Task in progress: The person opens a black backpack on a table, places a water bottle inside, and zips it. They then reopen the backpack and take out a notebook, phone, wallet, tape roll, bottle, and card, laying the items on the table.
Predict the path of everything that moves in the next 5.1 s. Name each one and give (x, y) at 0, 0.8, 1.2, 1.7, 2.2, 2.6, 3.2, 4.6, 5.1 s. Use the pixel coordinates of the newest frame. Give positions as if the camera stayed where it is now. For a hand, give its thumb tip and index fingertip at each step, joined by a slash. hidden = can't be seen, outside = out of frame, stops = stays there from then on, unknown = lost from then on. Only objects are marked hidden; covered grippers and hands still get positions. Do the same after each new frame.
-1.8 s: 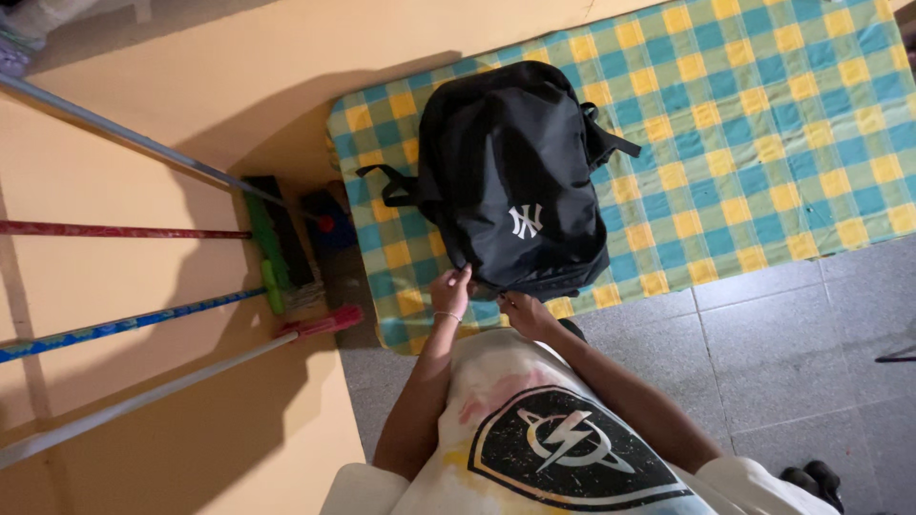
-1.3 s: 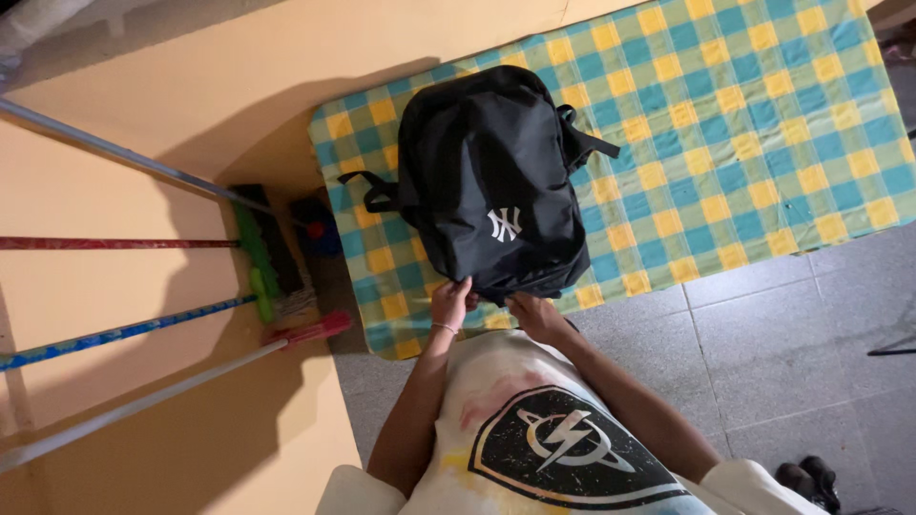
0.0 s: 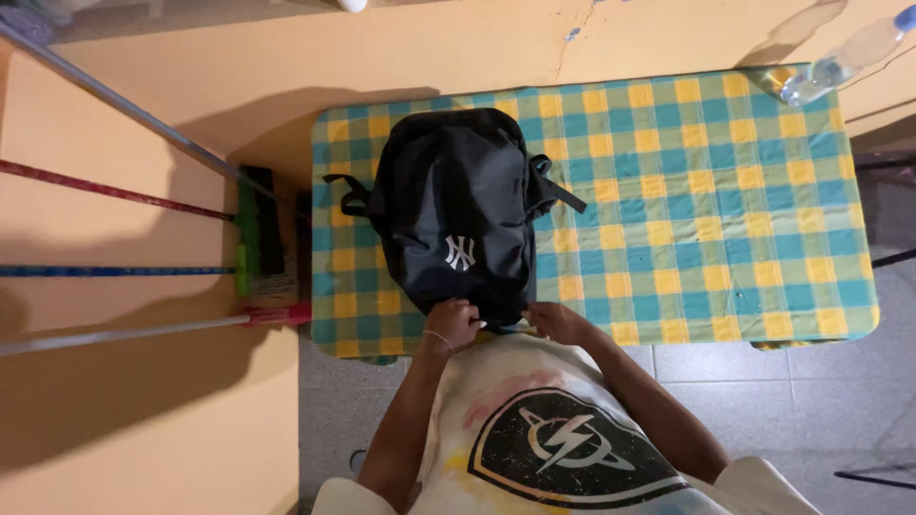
left hand: (485, 322)/(477, 318) (522, 297)/(505, 291) (519, 290)/(503, 296) (534, 263)/(520, 269) (540, 241)/(526, 253) (539, 245)/(529, 250) (547, 243)/(546, 240) (422, 283)/(435, 252) (490, 292)/(474, 269)
right hand: (516, 311)/(524, 320) (527, 283)/(529, 284) (527, 253)/(535, 256) (538, 229)/(542, 231) (539, 203)/(543, 205) (538, 182)/(543, 186) (523, 245)/(518, 199) (533, 244)/(518, 219) (541, 259)/(520, 234)

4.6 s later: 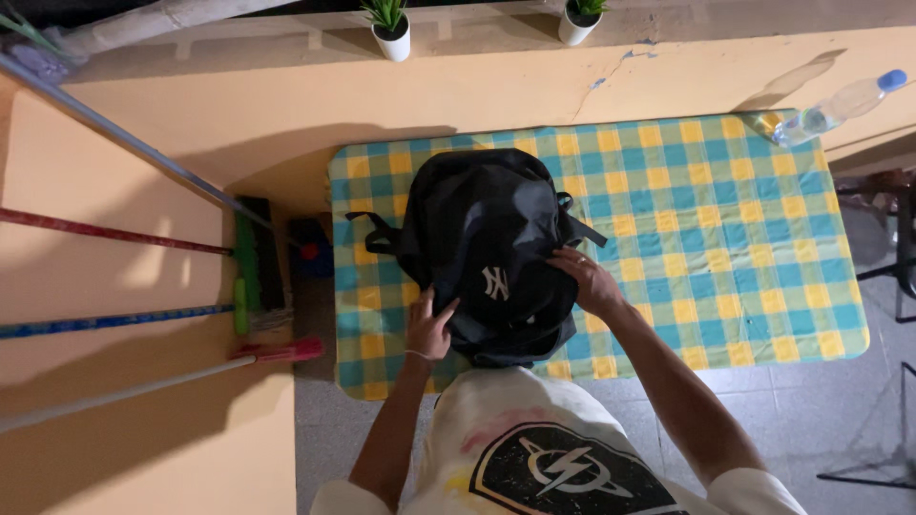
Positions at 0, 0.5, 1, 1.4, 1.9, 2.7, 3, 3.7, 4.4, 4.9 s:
slim white bottle: hidden hidden hidden hidden hidden hidden hidden hidden (562, 363) (640, 373)
left hand: (448, 321)/(462, 291) (518, 329)/(502, 306) (517, 316)/(517, 301) (500, 310)/(499, 304) (508, 306)/(506, 301) (514, 281)/(513, 273) (520, 295)/(518, 290) (506, 317)/(516, 315) (514, 352)/(530, 328) (626, 371)/(634, 347)
right hand: (561, 281)/(546, 258) (567, 294)/(547, 271) (527, 320)/(524, 301) (538, 313)/(539, 298) (503, 322)/(512, 316) (511, 331)/(508, 324) (505, 334)/(507, 307) (503, 341)/(504, 321) (555, 385)/(555, 367) (641, 397)/(636, 374)

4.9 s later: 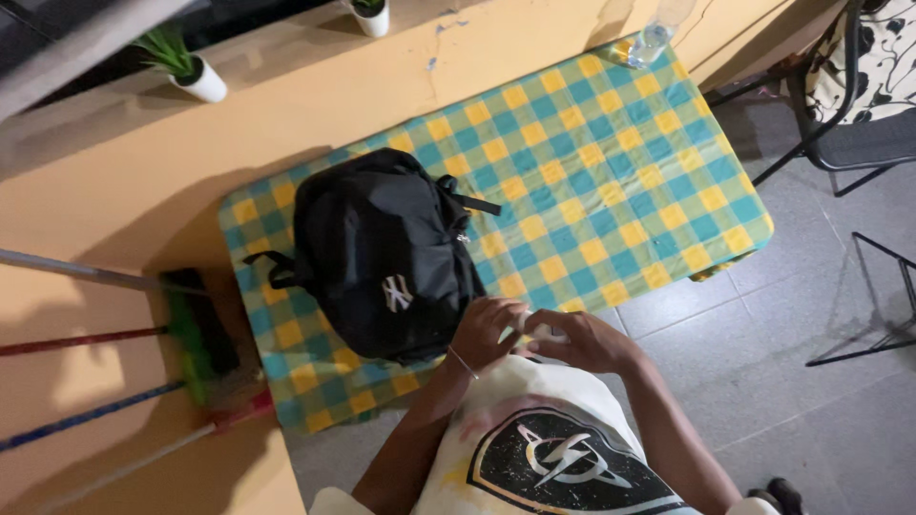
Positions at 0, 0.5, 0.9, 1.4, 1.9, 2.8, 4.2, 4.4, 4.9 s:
slim white bottle: (532, 328) (565, 296) (592, 256) (624, 167) (621, 69) (619, 44) stops
left hand: (525, 330)/(524, 305) (563, 312)/(557, 281) (575, 280)/(574, 241) (643, 199)/(609, 152) (650, 90)/(617, 56) (653, 62)/(619, 34) (433, 343)/(414, 316) (402, 303)/(395, 289) (393, 236)/(385, 232)
right hand: (530, 350)/(527, 330) (559, 312)/(561, 281) (581, 267)/(587, 244) (625, 186)/(634, 160) (624, 100)/(634, 48) (612, 81)/(639, 28) (454, 301)/(452, 308) (466, 257)/(452, 258) (391, 269)/(375, 254)

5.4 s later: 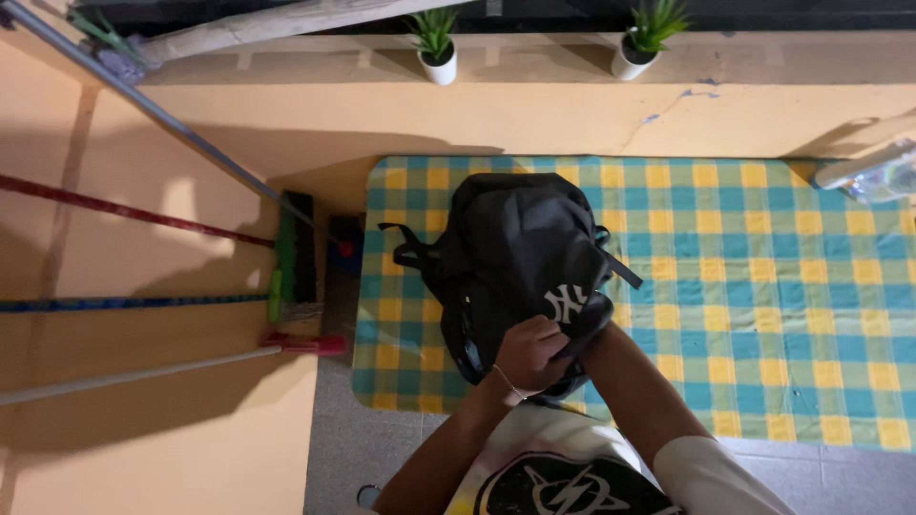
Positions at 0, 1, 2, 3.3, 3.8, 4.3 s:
black backpack with white logo: (521, 283) (519, 280) (518, 279) (495, 278) stops
black wallet: hidden hidden (555, 389) (818, 347) (848, 300) (881, 252)
left hand: (569, 356)/(558, 350) (564, 353)/(554, 338) (521, 371)/(525, 349) (786, 370)/(773, 340) (823, 322)/(823, 286) (858, 275)/(849, 236)
right hand: (507, 238)/(503, 222) (483, 227)/(482, 203) (569, 404)/(560, 380) (849, 377)/(847, 363) (865, 329)/(866, 313) (902, 269)/(909, 250)

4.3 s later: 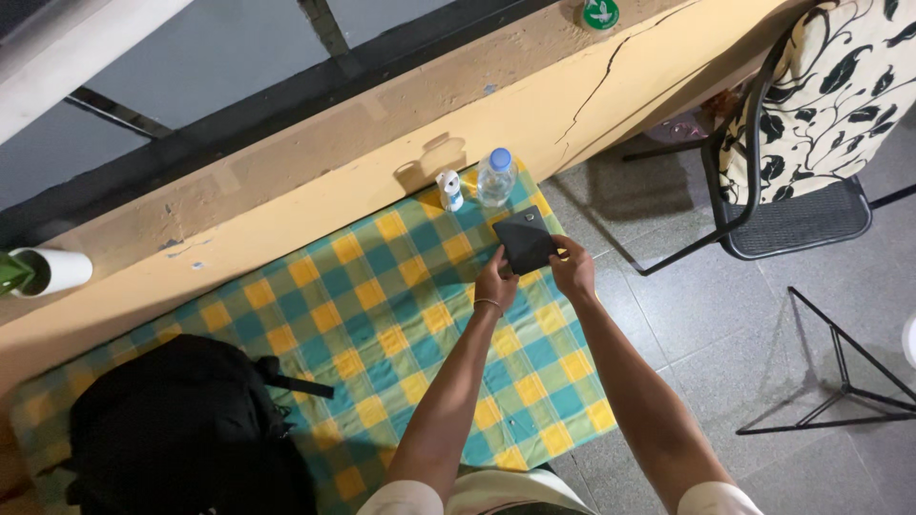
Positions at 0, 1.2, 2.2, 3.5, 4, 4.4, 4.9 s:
black backpack with white logo: (186, 441) (186, 441) (218, 443) outside outside outside outside
left hand: (523, 267)/(503, 231) (470, 440)/(471, 422) outside/(252, 506) outside outside outside outside
right hand: (547, 249)/(547, 226) (521, 350)/(522, 336) (295, 512)/outside outside outside outside outside

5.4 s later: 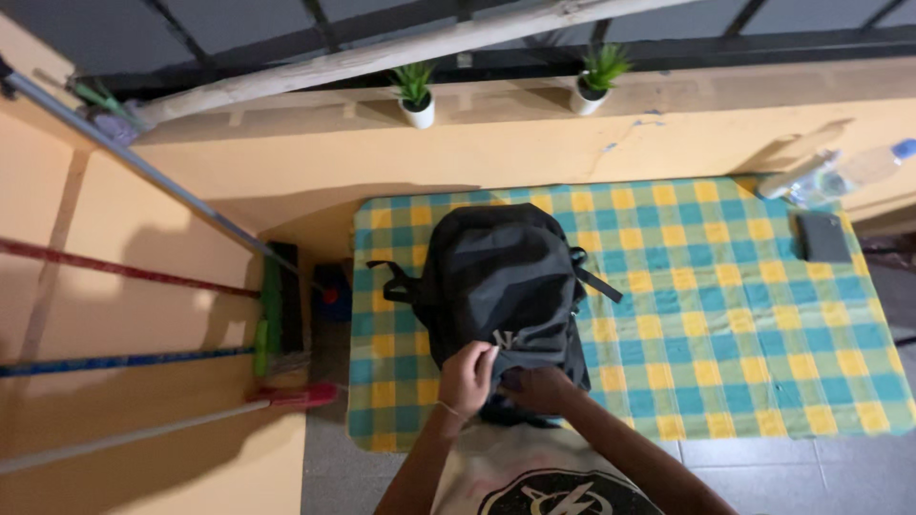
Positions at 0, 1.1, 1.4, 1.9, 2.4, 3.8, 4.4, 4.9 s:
round purple container: (512, 381) (637, 401) (667, 382) (771, 357) (817, 343) (850, 283) stops
left hand: (494, 348)/(490, 351) (643, 417)/(633, 372) (656, 388)/(649, 356) (736, 366)/(720, 350) (794, 350)/(772, 337) (798, 316)/(787, 294) (674, 363)/(671, 351) (578, 381)/(566, 358)
right hand: (506, 395)/(510, 380) (657, 375)/(624, 371) (677, 377)/(669, 359) (773, 372)/(771, 358) (813, 360)/(816, 349) (830, 320)/(837, 306) (737, 356)/(725, 349) (654, 354)/(645, 347)

